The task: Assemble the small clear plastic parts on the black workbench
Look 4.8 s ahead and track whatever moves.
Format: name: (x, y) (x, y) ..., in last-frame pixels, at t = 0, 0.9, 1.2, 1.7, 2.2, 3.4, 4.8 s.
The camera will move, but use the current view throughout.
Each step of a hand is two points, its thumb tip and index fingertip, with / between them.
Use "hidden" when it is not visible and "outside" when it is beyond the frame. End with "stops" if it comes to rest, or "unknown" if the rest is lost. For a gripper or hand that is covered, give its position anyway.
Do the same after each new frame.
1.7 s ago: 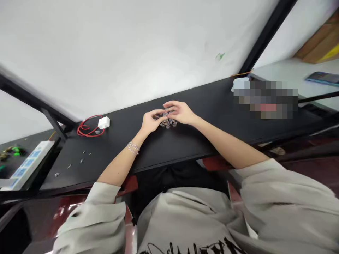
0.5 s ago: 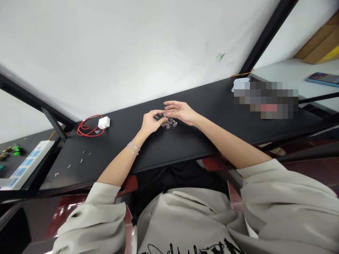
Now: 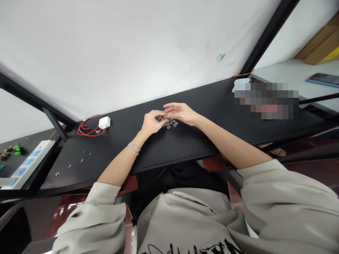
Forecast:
left hand: (168, 121)/(166, 115) (161, 117)/(162, 115) (163, 118)/(165, 118) (165, 120)/(165, 120) (167, 120)/(167, 121) (166, 120)/(162, 118) (165, 124)/(162, 124)
right hand: (167, 117)/(164, 108) (168, 120)/(165, 117) (168, 120)/(166, 119) (168, 120)/(166, 120) (169, 120)/(167, 120) (170, 120)/(166, 117) (171, 121)/(170, 118)

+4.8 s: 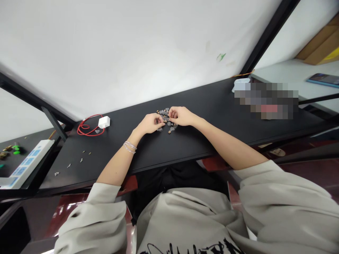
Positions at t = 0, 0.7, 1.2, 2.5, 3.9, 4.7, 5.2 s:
left hand: (164, 124)/(162, 124) (166, 122)/(166, 118) (165, 118)/(166, 123) (164, 119)/(164, 117) (163, 120)/(165, 120) (164, 117)/(163, 116) (167, 120)/(169, 118)

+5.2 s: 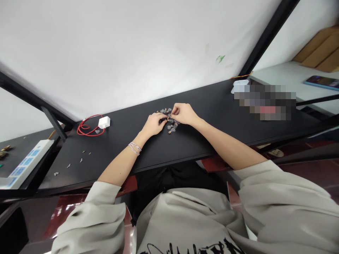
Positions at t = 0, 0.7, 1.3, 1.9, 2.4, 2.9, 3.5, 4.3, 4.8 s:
left hand: (167, 121)/(169, 119) (165, 121)/(166, 120) (167, 121)/(167, 119) (169, 122)/(168, 118) (169, 122)/(168, 119) (168, 121)/(167, 119) (178, 131)/(175, 122) (185, 131)/(179, 124) (180, 129)/(177, 125)
right hand: (174, 115)/(172, 114) (172, 115)/(171, 115) (171, 119)/(167, 119) (171, 120)/(169, 118) (171, 121)/(170, 119) (175, 123)/(175, 120) (175, 125)/(176, 120) (178, 129)/(181, 124) (176, 127)/(179, 121)

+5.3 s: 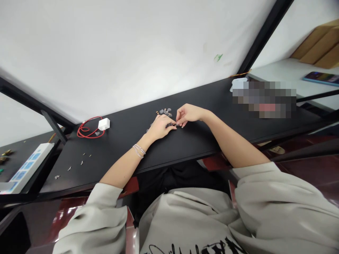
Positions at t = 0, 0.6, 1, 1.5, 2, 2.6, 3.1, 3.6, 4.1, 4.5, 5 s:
left hand: (176, 127)/(176, 125) (174, 125)/(175, 119) (176, 127)/(177, 118) (173, 123)/(175, 121) (174, 124)/(174, 118) (172, 123)/(173, 120) (172, 123)/(170, 120) (169, 122)/(172, 119) (168, 122)/(169, 121) stops
right hand: (175, 127)/(178, 121) (172, 125)/(177, 119) (182, 140)/(182, 136) (171, 124)/(175, 119) (171, 123)/(172, 121) (172, 121)/(172, 119) (173, 119)/(171, 120) (173, 120)/(171, 120) (173, 120)/(172, 119) (174, 117)/(171, 116) (170, 123)/(169, 122)

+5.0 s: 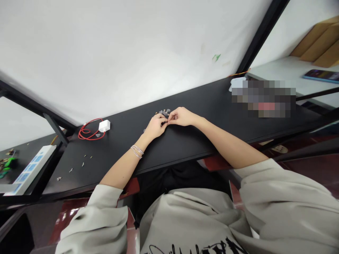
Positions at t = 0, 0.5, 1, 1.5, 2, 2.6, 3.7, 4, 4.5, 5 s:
small clear plastic piece: (172, 121) (170, 122) (167, 122) (167, 122) (165, 119) (163, 115) (165, 116) stops
left hand: (169, 123)/(170, 122) (169, 123)/(169, 123) (165, 125)/(163, 122) (165, 123)/(165, 122) (166, 121)/(165, 118) (165, 117)/(163, 115) (166, 117)/(162, 115) (167, 117)/(165, 114) (167, 118)/(163, 116) (168, 120)/(164, 117)
right hand: (169, 123)/(169, 123) (171, 122)/(169, 122) (171, 122)/(170, 123) (170, 122)/(169, 121) (166, 122)/(165, 121) (164, 117)/(163, 117) (165, 114)/(168, 112) (163, 115)/(166, 116) (164, 114)/(167, 114) (163, 117)/(166, 117)

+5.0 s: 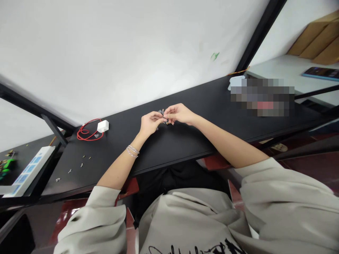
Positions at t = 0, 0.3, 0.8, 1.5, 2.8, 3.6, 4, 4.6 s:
small clear plastic piece: (164, 117) (164, 118) (164, 118) (165, 123) (148, 139) stops
left hand: (167, 120)/(162, 117) (166, 120)/(162, 117) (167, 120)/(163, 117) (162, 125)/(162, 122) (160, 126)/(160, 121) (158, 129)/(158, 124) stops
right hand: (161, 117)/(164, 117) (162, 119)/(165, 117) (163, 119)/(166, 118) (165, 124)/(168, 122) (167, 121)/(167, 120) (159, 124)/(156, 125) (160, 124)/(157, 124) (160, 125)/(157, 127)

